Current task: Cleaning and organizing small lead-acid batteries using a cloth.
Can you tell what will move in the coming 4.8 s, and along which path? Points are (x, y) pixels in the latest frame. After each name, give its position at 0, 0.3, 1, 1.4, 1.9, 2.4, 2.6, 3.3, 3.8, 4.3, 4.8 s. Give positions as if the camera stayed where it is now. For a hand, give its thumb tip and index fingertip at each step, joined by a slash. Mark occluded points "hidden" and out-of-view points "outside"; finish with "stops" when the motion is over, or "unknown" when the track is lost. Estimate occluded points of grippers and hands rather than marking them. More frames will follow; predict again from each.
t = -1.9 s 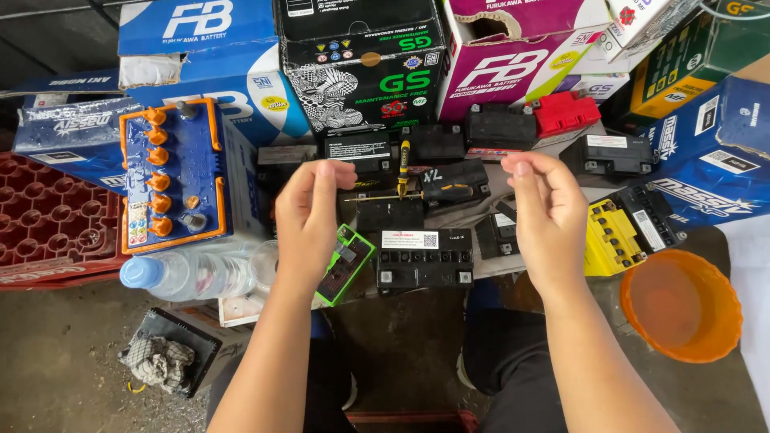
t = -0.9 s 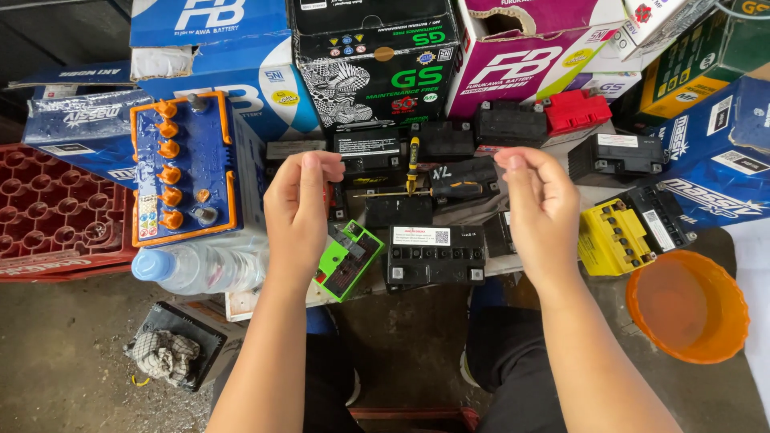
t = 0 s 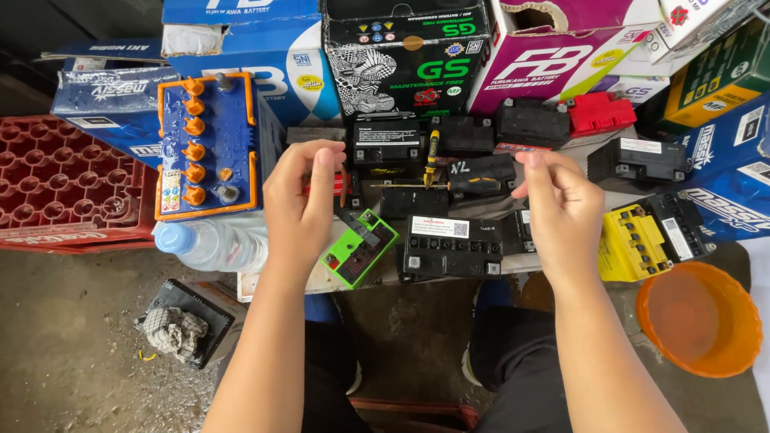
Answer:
small black battery with white QR-code label: (454, 247) (454, 247) (454, 247) (454, 247) (461, 245) (492, 226) (467, 238) (442, 248) (460, 253) stops
left hand: (323, 148)/(341, 149) (313, 148)/(335, 144) (334, 151)/(353, 148) (296, 148)/(318, 140) (285, 145)/(307, 137) (200, 205)/(245, 183) (85, 268)/(161, 213) (218, 243)/(252, 226) (436, 247)/(438, 212) (555, 285)/(558, 252) (674, 350)/(674, 319)
right hand: (534, 157)/(515, 192) (523, 164)/(515, 201) (690, 172)/(583, 194) (481, 296)/(510, 195) (461, 284)/(477, 217) (484, 263)/(513, 200) (462, 276)/(485, 214) (443, 288)/(462, 219) (454, 302)/(480, 199) (511, 337)/(553, 249) (535, 423)/(543, 383)

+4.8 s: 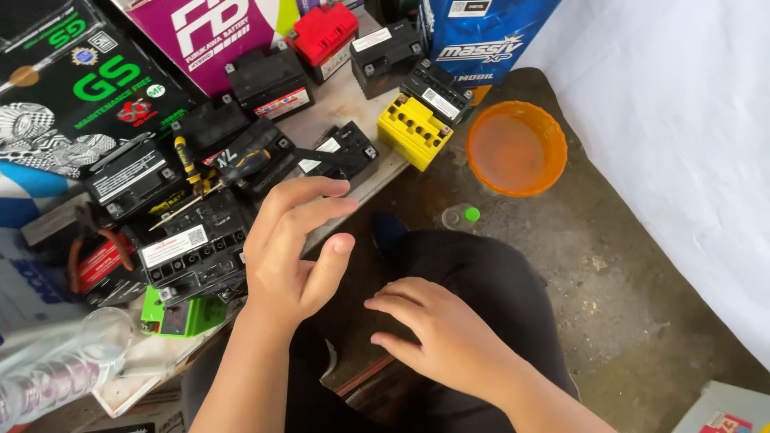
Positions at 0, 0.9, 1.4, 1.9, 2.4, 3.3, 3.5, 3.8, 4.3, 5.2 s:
small black battery with white QR-code label: (196, 250) (208, 259) (14, 311) (171, 283) (238, 252) (243, 240) (243, 240) (243, 240) hidden hidden
left hand: (338, 236)/(347, 204) (231, 291)/(180, 237) (80, 315)/outside (198, 310)/(116, 281) (250, 298)/(183, 249) (166, 407)/(43, 357) outside outside outside outside
right hand: (372, 340)/(366, 303) (376, 306)/(370, 287) (339, 307)/(333, 287) (306, 258)/(296, 226) (299, 263)/(273, 225) (250, 293)/(204, 239) (229, 336)/(174, 361) outside outside outside

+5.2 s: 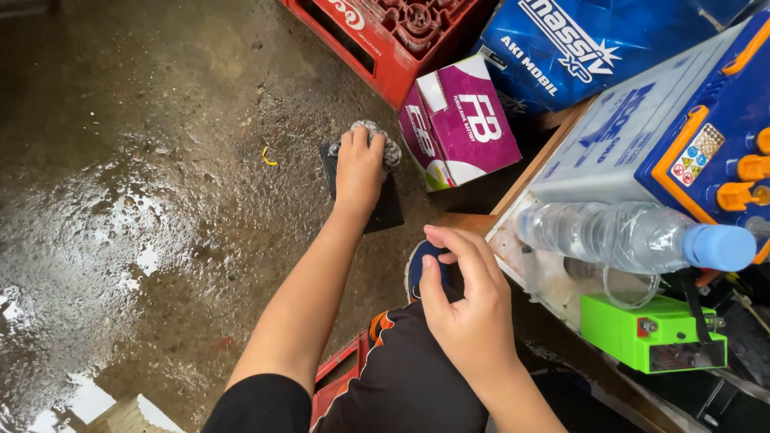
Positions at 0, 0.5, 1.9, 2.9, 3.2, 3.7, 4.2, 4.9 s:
checked grey-white cloth: (373, 144) (358, 187) (484, 167) (486, 100) (500, 103) (515, 158) (457, 75) (502, 118)
left hand: (373, 163)/(376, 146) (350, 196)/(353, 177) (460, 167)/(495, 140) (464, 97)/(490, 72) (481, 104)/(503, 73) (510, 163)/(530, 143) (447, 81)/(458, 49) (486, 132)/(510, 94)
right hand: (433, 258)/(429, 231) (430, 257)/(423, 235) (459, 260)/(451, 246) (471, 254)/(459, 245) stops

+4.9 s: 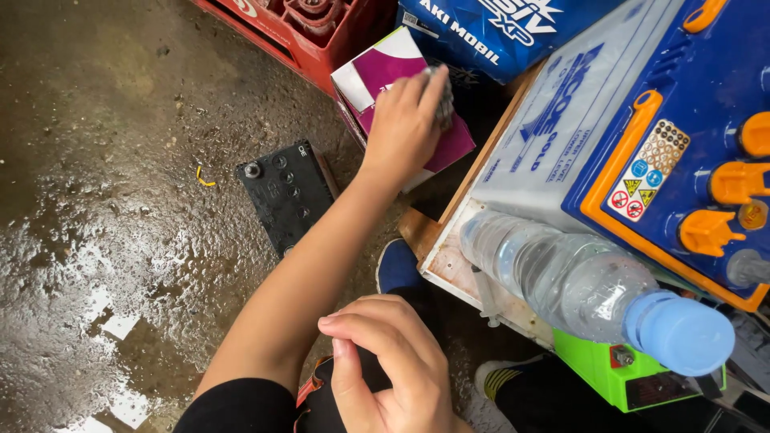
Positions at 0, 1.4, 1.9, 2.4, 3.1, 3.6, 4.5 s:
checked grey-white cloth: (438, 99) outside outside outside outside outside outside
left hand: (424, 116)/(441, 66) outside outside outside outside outside outside
right hand: (342, 332)/(325, 323) outside outside outside outside outside outside

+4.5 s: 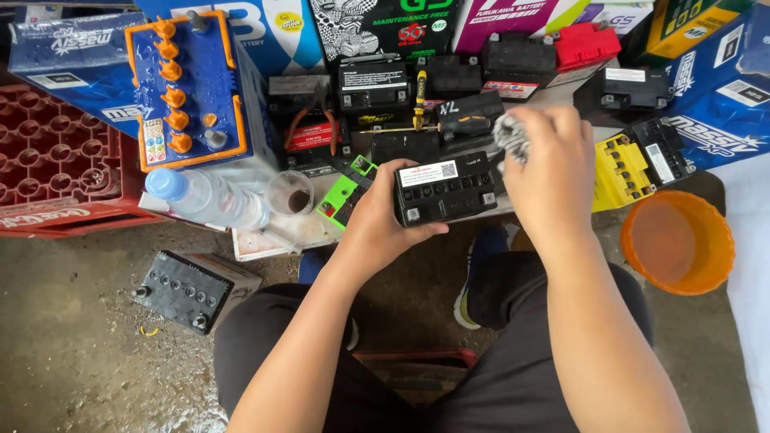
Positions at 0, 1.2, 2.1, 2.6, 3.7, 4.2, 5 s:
checked grey-white cloth: (511, 136) (574, 162) (518, 198) (524, 197) (512, 190) (510, 193) (510, 196)
left hand: (443, 235)/(412, 167) (364, 184)/(348, 129) (340, 200)/(352, 179) (339, 185)/(332, 147) (426, 202)/(454, 156) (431, 191)/(454, 163) (433, 184)/(456, 161)
right hand: (520, 156)/(517, 119) (597, 112)/(572, 119) (512, 141)/(524, 146) (520, 139)/(531, 145) (500, 158)/(503, 150) (494, 164)/(501, 151) (493, 169)/(502, 150)

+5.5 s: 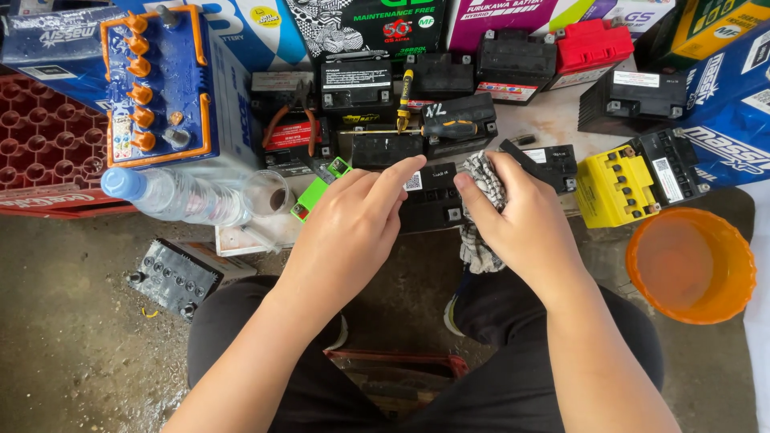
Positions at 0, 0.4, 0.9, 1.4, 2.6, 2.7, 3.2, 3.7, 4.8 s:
checked grey-white cloth: (481, 209) (482, 209) (482, 210) (479, 212) (477, 215) (476, 215) (476, 215) (476, 212) (492, 159)
left hand: (390, 195)/(419, 160) (378, 207)/(422, 162) (396, 198)/(418, 190) (391, 200)/(424, 181) (379, 215)/(405, 188) (358, 212)/(381, 186) (319, 212)/(324, 200) (322, 211)/(330, 196) (325, 163)/(344, 142)
right hand: (460, 180)/(475, 162) (461, 180)/(478, 163) (462, 182)/(477, 161) (459, 185)/(481, 159) (457, 185)/(468, 166) (456, 185)/(467, 168) (455, 171)/(471, 160) (453, 165)/(470, 155) (474, 74)/(454, 107)

